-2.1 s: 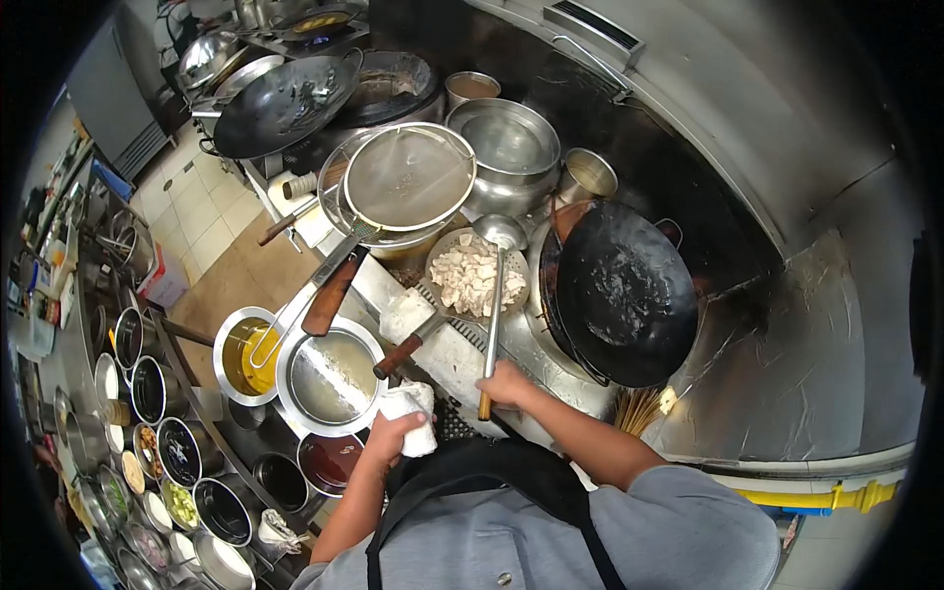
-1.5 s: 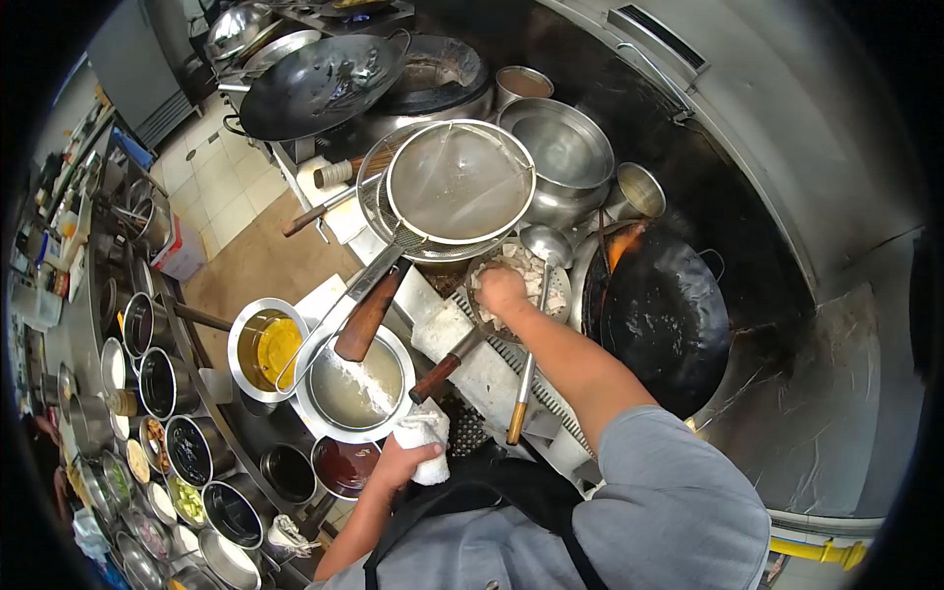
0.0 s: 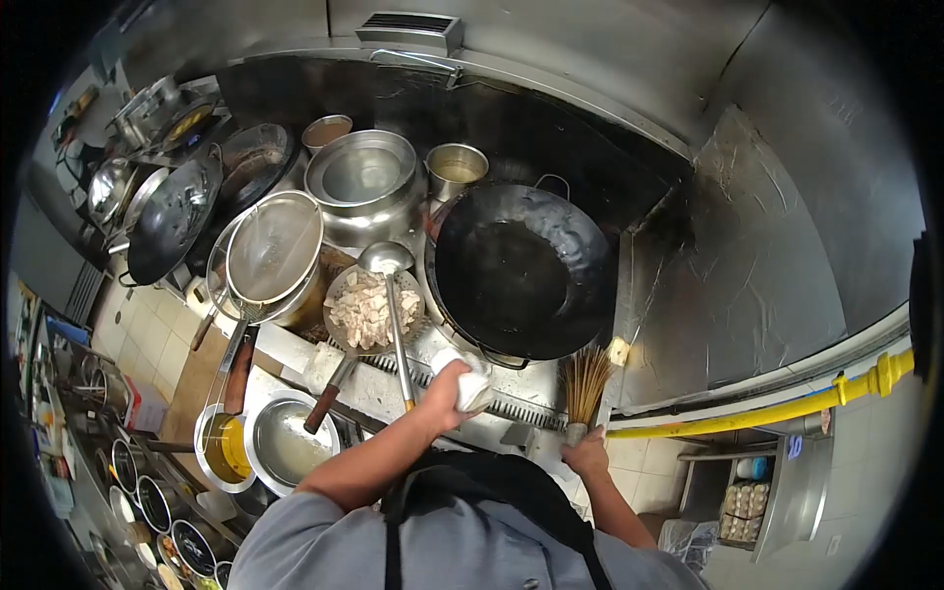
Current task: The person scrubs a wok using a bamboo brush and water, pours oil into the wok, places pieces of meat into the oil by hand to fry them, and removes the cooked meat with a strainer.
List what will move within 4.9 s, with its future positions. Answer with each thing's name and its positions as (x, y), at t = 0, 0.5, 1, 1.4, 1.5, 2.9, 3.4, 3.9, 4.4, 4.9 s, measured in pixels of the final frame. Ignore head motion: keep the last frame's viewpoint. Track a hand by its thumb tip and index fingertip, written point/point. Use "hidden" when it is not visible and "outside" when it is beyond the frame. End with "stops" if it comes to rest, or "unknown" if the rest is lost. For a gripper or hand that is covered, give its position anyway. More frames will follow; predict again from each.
small folded white cloth: (465, 382) (489, 355) (488, 354) (490, 356) (489, 356) (488, 354) (490, 351) (488, 353) (445, 359) (443, 365)
black wok: (524, 271) (517, 270) (521, 270) (524, 265) (524, 267) (519, 269) (520, 266) (524, 267) (506, 281) (514, 289)
bamboo wok brush: (584, 394) (589, 295) (510, 305) (484, 270) (500, 301) (479, 276) (561, 315) (571, 243) (608, 354) (629, 290)
left hand: (467, 367)/(479, 370) (498, 347)/(496, 352) (497, 349)/(495, 354) (497, 349)/(495, 355) (497, 349)/(494, 356) (496, 347)/(501, 351) (500, 347)/(498, 351) (500, 346)/(497, 350) (454, 358)/(453, 349) (452, 370)/(449, 368)
right hand: (567, 444)/(599, 432) (636, 372)/(632, 343) (551, 306)/(547, 294) (508, 298)/(509, 280) (532, 317)/(529, 299) (509, 303)/(510, 285) (594, 311)/(586, 290) (575, 258)/(579, 254) (632, 380)/(633, 352) (646, 318)/(650, 303)

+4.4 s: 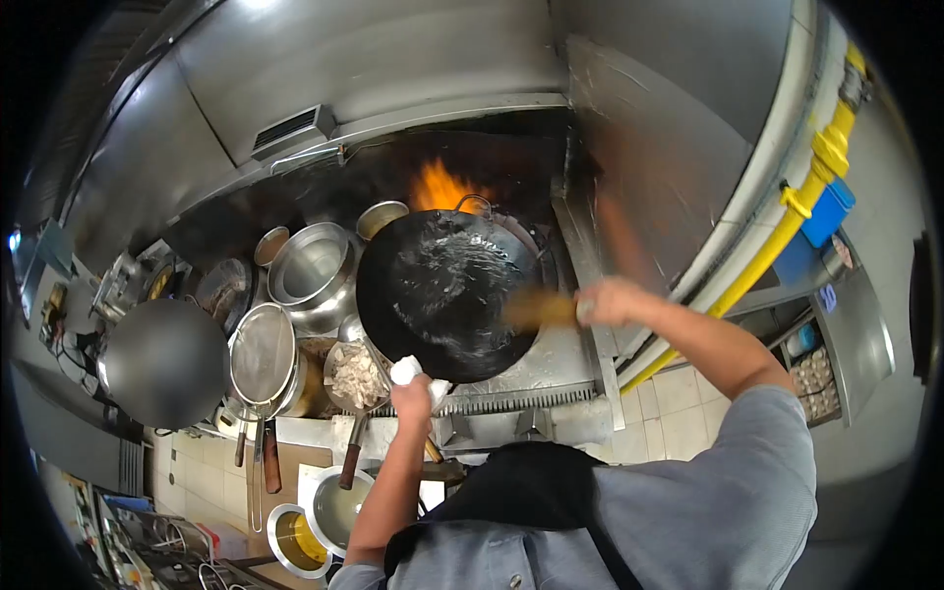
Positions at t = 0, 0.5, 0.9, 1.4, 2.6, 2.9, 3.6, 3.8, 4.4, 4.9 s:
steel ladle with wooden grip: (381, 372) (381, 372) (381, 372) (381, 372) (381, 372) (381, 372) (358, 380) (361, 382) stops
small folded white cloth: (419, 381) (410, 384) (407, 366) (428, 413) (456, 359) (443, 380) (375, 478) (378, 473) (416, 437) (414, 440)
black wok: (448, 295) (450, 298) (464, 287) (500, 295) (468, 281) stops
bamboo wok brush: (549, 308) (547, 245) (546, 250) (576, 305) (566, 355) (573, 357) (524, 248) (495, 135) (517, 240) (512, 209)
left hand: (424, 377)/(423, 370) (419, 384)/(416, 384) (421, 374)/(406, 368) (443, 421)/(416, 402) (459, 355)/(462, 358) (445, 372)/(453, 377) (376, 469)/(379, 466) (386, 470)/(371, 469) (424, 435)/(386, 425) (384, 474)/(368, 467)
right hand: (582, 319)/(574, 295) (573, 260)/(576, 245) (565, 267)/(569, 252) (586, 333)/(596, 319) (556, 415)/(558, 398) (597, 403)/(609, 379) (547, 304)/(545, 288) (506, 185)/(512, 163) (526, 260)/(525, 242) (524, 246)/(524, 235)

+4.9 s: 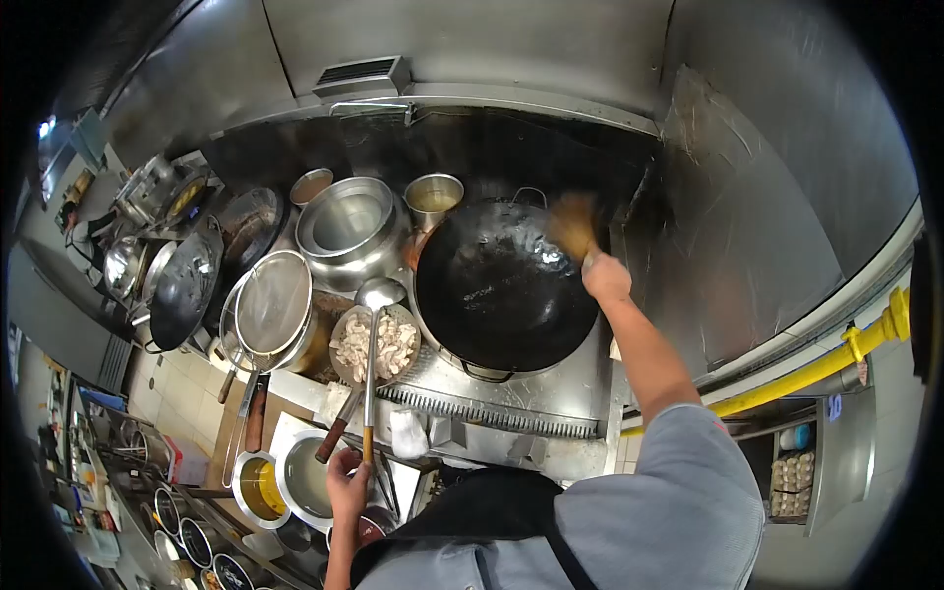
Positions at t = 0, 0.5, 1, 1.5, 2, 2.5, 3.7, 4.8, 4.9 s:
steel ladle with wooden grip: (372, 357) (372, 357) (372, 357) (372, 357) (372, 357) (372, 357) (372, 357) (375, 346) (389, 338)
bamboo wok brush: (577, 230) (584, 218) (607, 242) (608, 378) (580, 407) stops
fine mesh strainer with wire handle: (273, 302) (273, 302) (273, 302) (273, 302) (273, 302) (273, 302) (545, 179) (280, 306) (279, 305)
left hand: (369, 464)/(354, 451) (380, 498)/(371, 489) (424, 492)/(413, 477) (440, 534)/(427, 518) (389, 576)/(379, 561) outside (411, 575)/(400, 558) (232, 407)/(263, 401) (237, 407)/(270, 398)
right hand: (577, 274)/(581, 261) (577, 269)/(587, 251) (618, 283)/(627, 263) (584, 435)/(612, 404) (513, 477)/(520, 453) (248, 526)/(259, 530) (553, 359)/(552, 344) (334, 409)/(340, 421) (342, 400)/(350, 406)

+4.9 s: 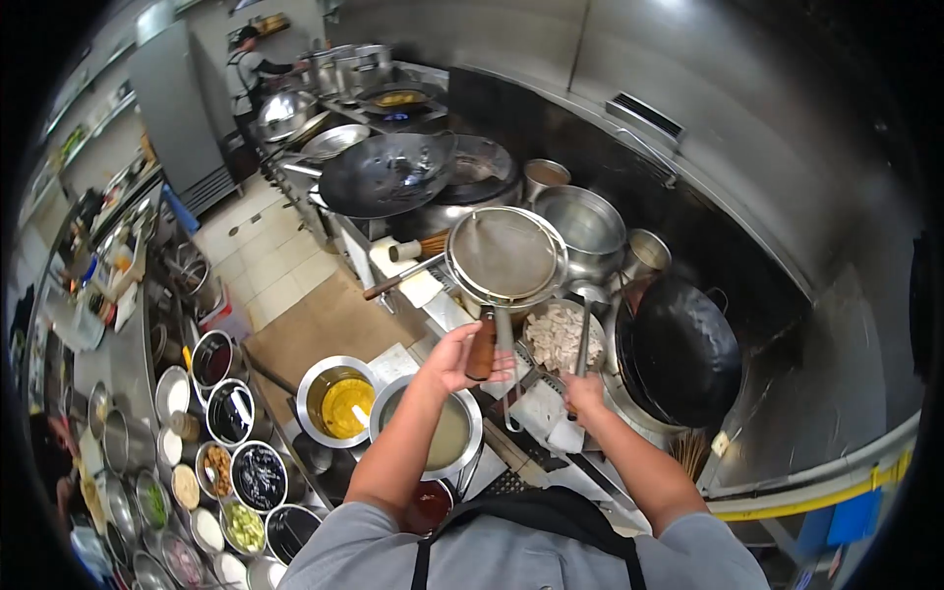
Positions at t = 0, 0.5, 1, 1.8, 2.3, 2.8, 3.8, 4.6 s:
steel ladle with wooden grip: (584, 342) (646, 305) (549, 294) (566, 310) (601, 322) (648, 355) (719, 385) (686, 342)
fine mesh strainer with wire handle: (504, 254) (498, 235) (489, 176) (496, 192) (496, 205) (504, 245) (507, 256) (506, 253)
wide skimmer with flat wooden handle: (500, 276) (499, 257) (487, 199) (486, 214) (484, 225) (494, 265) (505, 274) (500, 276)
left hand: (479, 322)/(505, 333) (520, 320)/(527, 324) (500, 291)/(506, 290) (499, 302)/(502, 301) (499, 313)/(507, 311) (506, 336)/(512, 335) (506, 338)/(511, 343) (477, 332)/(494, 348)
right hand: (563, 372)/(567, 381) (646, 377)/(649, 367) (569, 330)/(574, 334) (596, 324)/(588, 331) (635, 343)/(616, 348) (683, 384)/(668, 384) (713, 431)/(712, 427) (666, 395)/(684, 370)

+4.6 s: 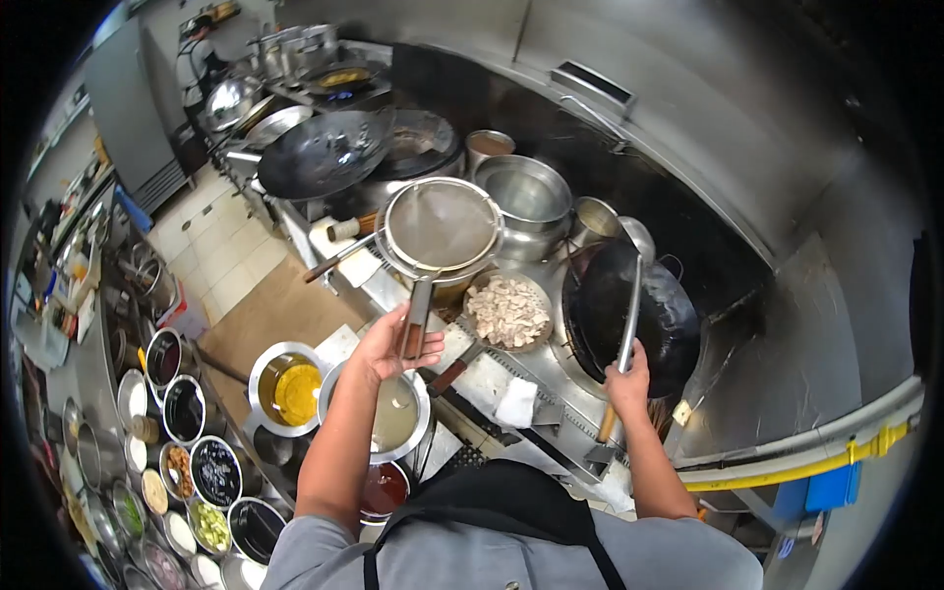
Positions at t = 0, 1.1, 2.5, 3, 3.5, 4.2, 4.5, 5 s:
steel ladle with wooden grip: (634, 310) (501, 326) stops
white fringed towel: hidden (315, 551) (524, 310) (554, 328) (617, 489) outside outside outside
left hand: (405, 308)/(427, 323) (306, 565)/(306, 570) (379, 289)/(386, 310) (510, 351)/(502, 310) (610, 462)/(623, 461) outside outside outside
right hand: (614, 366)/(633, 340) (459, 450)/(446, 430) (538, 298)/(537, 297) (555, 300)/(569, 299) (673, 479)/(671, 475) outside outside outside

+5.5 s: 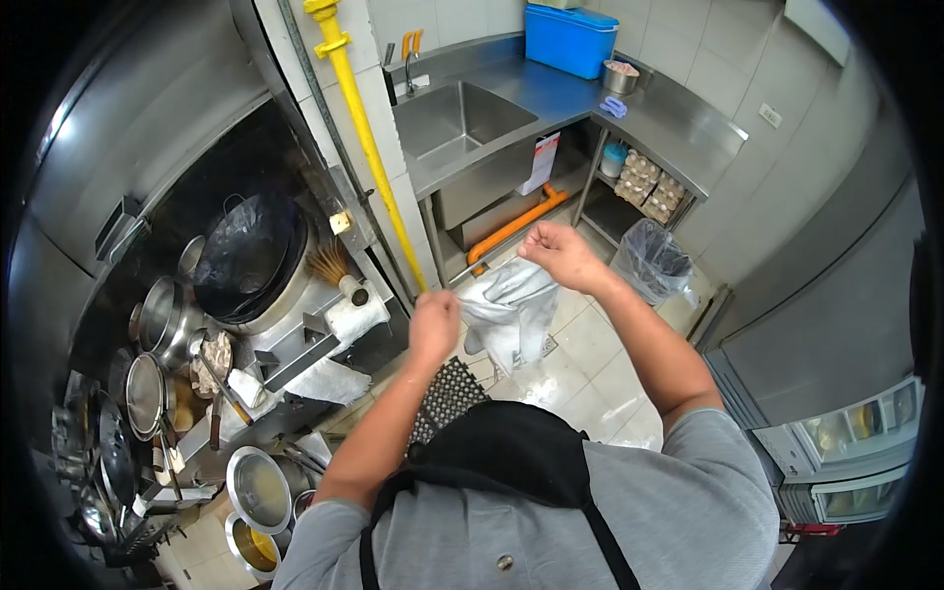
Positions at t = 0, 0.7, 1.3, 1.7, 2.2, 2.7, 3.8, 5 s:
white fringed towel: (509, 307) (481, 314) (508, 275) (526, 281) (498, 284) (487, 300) (455, 307) (223, 396)
left hand: (459, 300)/(453, 298) (436, 317)/(457, 301) (420, 282)/(464, 267) (443, 275)/(468, 272) (408, 262)/(390, 242) (399, 288)/(398, 272) (369, 325)/(364, 316) (199, 402)/(192, 394)
right hand: (519, 252)/(530, 254) (559, 195)/(542, 202) (595, 200)/(574, 204) (607, 217)/(593, 223) (579, 234)/(580, 211) (589, 256)/(596, 250) (535, 261)/(537, 245) (230, 385)/(224, 382)

